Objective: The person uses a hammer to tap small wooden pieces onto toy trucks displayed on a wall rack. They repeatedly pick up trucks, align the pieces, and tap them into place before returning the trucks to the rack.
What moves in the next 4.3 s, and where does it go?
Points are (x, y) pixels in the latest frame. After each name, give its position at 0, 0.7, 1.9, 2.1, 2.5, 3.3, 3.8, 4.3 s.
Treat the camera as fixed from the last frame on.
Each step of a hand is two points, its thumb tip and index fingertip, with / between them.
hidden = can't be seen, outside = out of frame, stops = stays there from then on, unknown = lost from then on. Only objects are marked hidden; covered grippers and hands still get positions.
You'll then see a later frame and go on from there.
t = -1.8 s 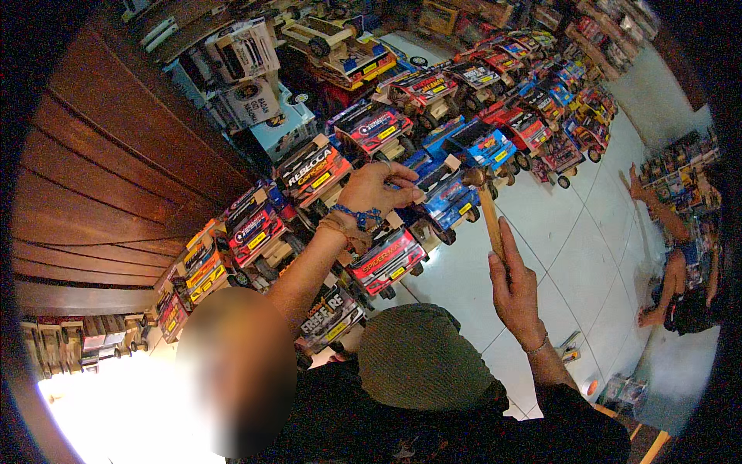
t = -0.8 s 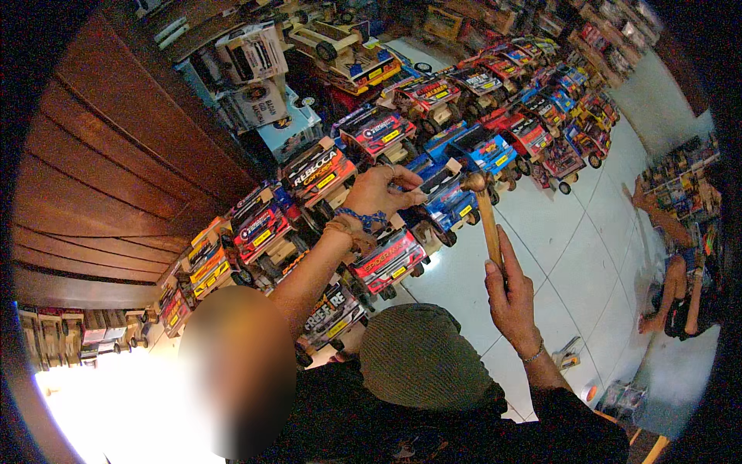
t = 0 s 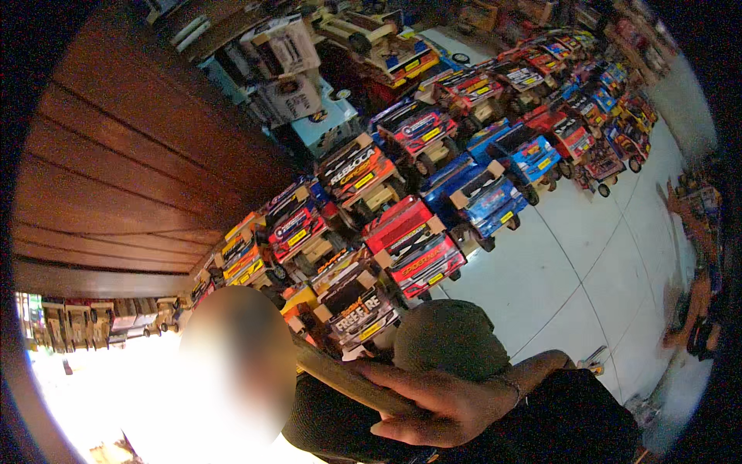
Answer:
wooden-handled hammer: (336, 375) (313, 369) (308, 389) (308, 392) (327, 372) (431, 270) (444, 260) (450, 246)
small wooden piece: hidden hidden hidden hidden hidden (315, 172) (309, 161) (324, 158)
left hand: (242, 432)/(265, 450) (273, 421)/(290, 429) (288, 432)/(292, 431) (290, 435)/(291, 432) (301, 463)/(298, 457) (301, 178)/(306, 170) (308, 165)/(305, 152) (330, 163)/(329, 154)
right hand: (377, 434)/(348, 354) (390, 442)/(355, 367) (383, 451)/(335, 378) (385, 449)/(336, 377) (401, 445)/(357, 371) (444, 377)/(425, 296) (464, 354)/(431, 273) (468, 333)/(445, 267)

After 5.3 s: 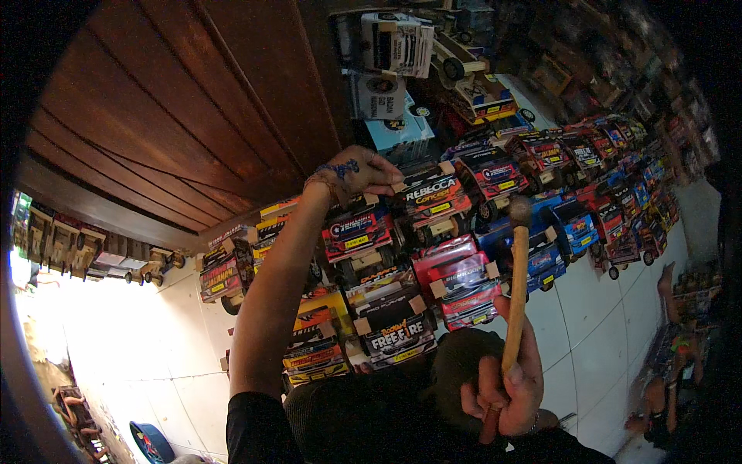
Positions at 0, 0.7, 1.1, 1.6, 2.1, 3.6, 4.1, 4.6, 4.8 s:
wooden-handled hammer: (518, 290) (510, 287) (479, 194) (463, 196) (466, 178) hidden hidden hidden hidden
worn red wooden toolbox: hidden hidden hidden hidden hidden outside (341, 463) (397, 457) (394, 443)
left hand: (400, 180)/(399, 180) (400, 181)/(399, 179) (403, 179)/(402, 177) (404, 179)/(403, 178) (405, 180)/(403, 180) outside outside (411, 454)/(417, 455) (416, 444)/(414, 447)
right hand: (514, 359)/(505, 295) (509, 349)/(505, 290) (500, 244)/(501, 195) (486, 238)/(481, 191) (486, 228)/(481, 184) (556, 97)/(547, 76) unknown

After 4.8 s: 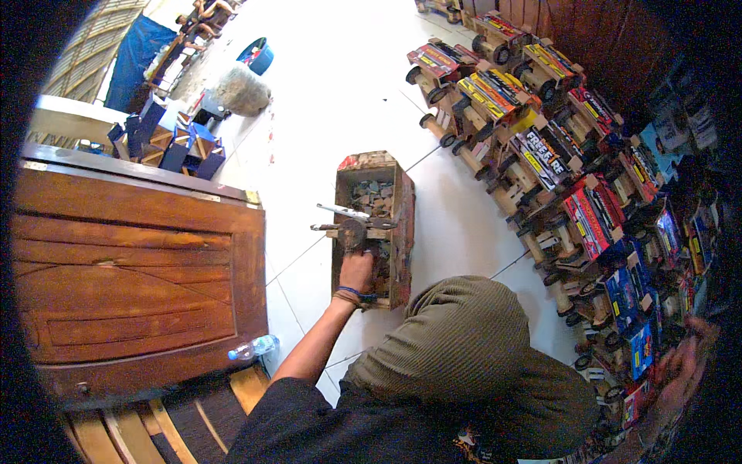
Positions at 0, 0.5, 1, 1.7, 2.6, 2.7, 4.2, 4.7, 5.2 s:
wooden-handled hammer: hidden (687, 353) (702, 328) (704, 317) (687, 269) (687, 266) (689, 243) (689, 240) (695, 238)
small wooden piece: hidden hidden hidden (677, 204) (657, 203) stops
left hand: (373, 263)/(368, 262) (350, 271)/(360, 256) (393, 252)/(408, 234) (677, 205)/(675, 199) (662, 204)/(659, 200) stops
right hand: (694, 344)/(696, 323) (664, 354)/(664, 335) (685, 334)/(683, 316) (690, 332)/(689, 318) (679, 300)/(684, 287) (678, 296)/(687, 281) (680, 281)/(698, 254) (680, 277)/(701, 247) (674, 284)/(699, 250)

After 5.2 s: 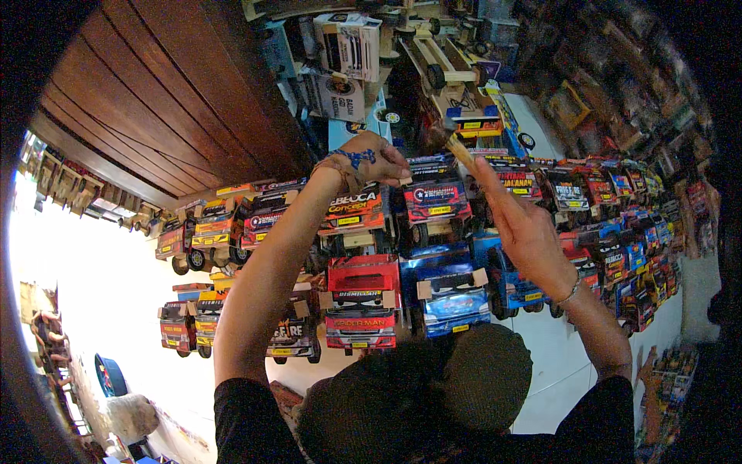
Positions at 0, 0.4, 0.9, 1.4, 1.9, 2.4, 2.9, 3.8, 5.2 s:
wooden-handled hammer: (464, 159) (452, 184) (455, 177) (451, 169) (455, 169) (459, 164) (502, 149) hidden (606, 286)
left hand: (406, 176)/(404, 172) (406, 176)/(404, 172) (406, 175)/(405, 171) (407, 175)/(406, 170) (408, 172)/(406, 169) (406, 172)/(404, 169) (394, 154)/(376, 145) (342, 460)/(337, 458) (511, 265)/(514, 256)
right hand: (492, 215)/(479, 166) (495, 219)/(473, 174) (495, 215)/(473, 168) (494, 216)/(469, 169) (494, 220)/(469, 178) (492, 210)/(473, 165) (522, 197)/(519, 143) (534, 262)/(531, 222) (597, 314)/(606, 288)

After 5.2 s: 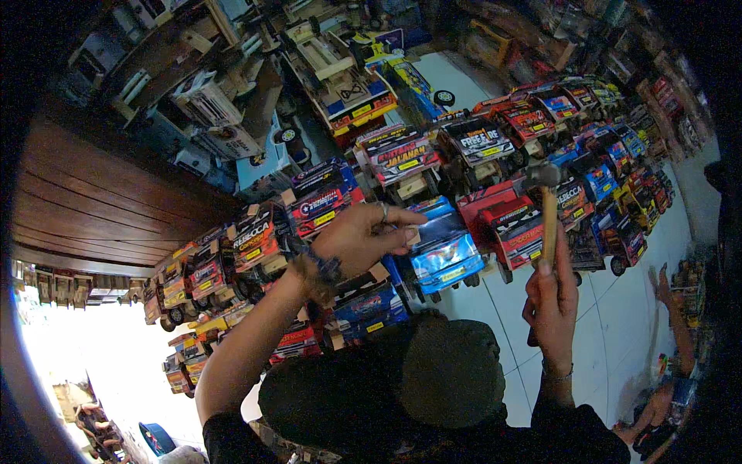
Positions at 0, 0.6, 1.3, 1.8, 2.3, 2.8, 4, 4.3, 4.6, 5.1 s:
wooden-handled hammer: (548, 226) (504, 241) (474, 239) (509, 225) (475, 247) (478, 225) (498, 209) (505, 215) (515, 215) (502, 220)
left hand: (409, 239)/(417, 227) (406, 244)/(414, 234) (412, 242)/(416, 233) (416, 240)/(419, 233) (417, 241)/(419, 235) (337, 260)/(333, 242) outside outside outside/(292, 458) (269, 231)/(270, 212)
right hand: (542, 264)/(553, 228) (506, 280)/(514, 242) (507, 283)/(496, 237) (523, 278)/(514, 230) (504, 284)/(497, 240) (472, 254)/(473, 214) (489, 241)/(503, 212) (499, 242)/(502, 219) (500, 245)/(511, 223) (501, 258)/(509, 216)

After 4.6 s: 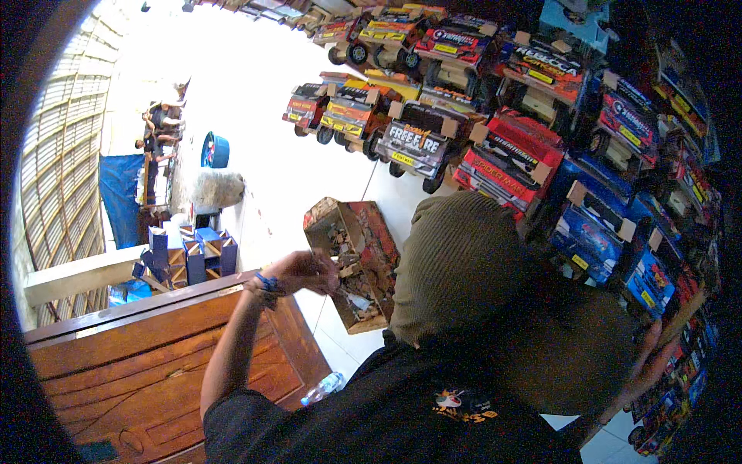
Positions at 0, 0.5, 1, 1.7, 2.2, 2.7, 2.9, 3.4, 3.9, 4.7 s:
wooden-handled hammer: (678, 322) (681, 319) (688, 322) (709, 253) (706, 202) hidden (702, 194) (717, 210) (711, 235) (719, 251)
small wooden piece: hidden (611, 100) (667, 134) (666, 138) (669, 143) (670, 145) (668, 143) hidden hidden hidden
left hand: (327, 276)/(335, 269) (615, 98)/(616, 83) (681, 134)/(676, 132) (681, 140)/(677, 138) (681, 143)/(676, 141) (682, 145)/(675, 141) (681, 144)/(676, 141) (687, 143)/(674, 125) (323, 229)/(325, 236) (343, 237)/(343, 234)
right hand: (656, 325)/(669, 320) (656, 338)/(683, 322) (664, 344)/(694, 332) (693, 292)/(711, 269) (698, 256)/(720, 221) unknown

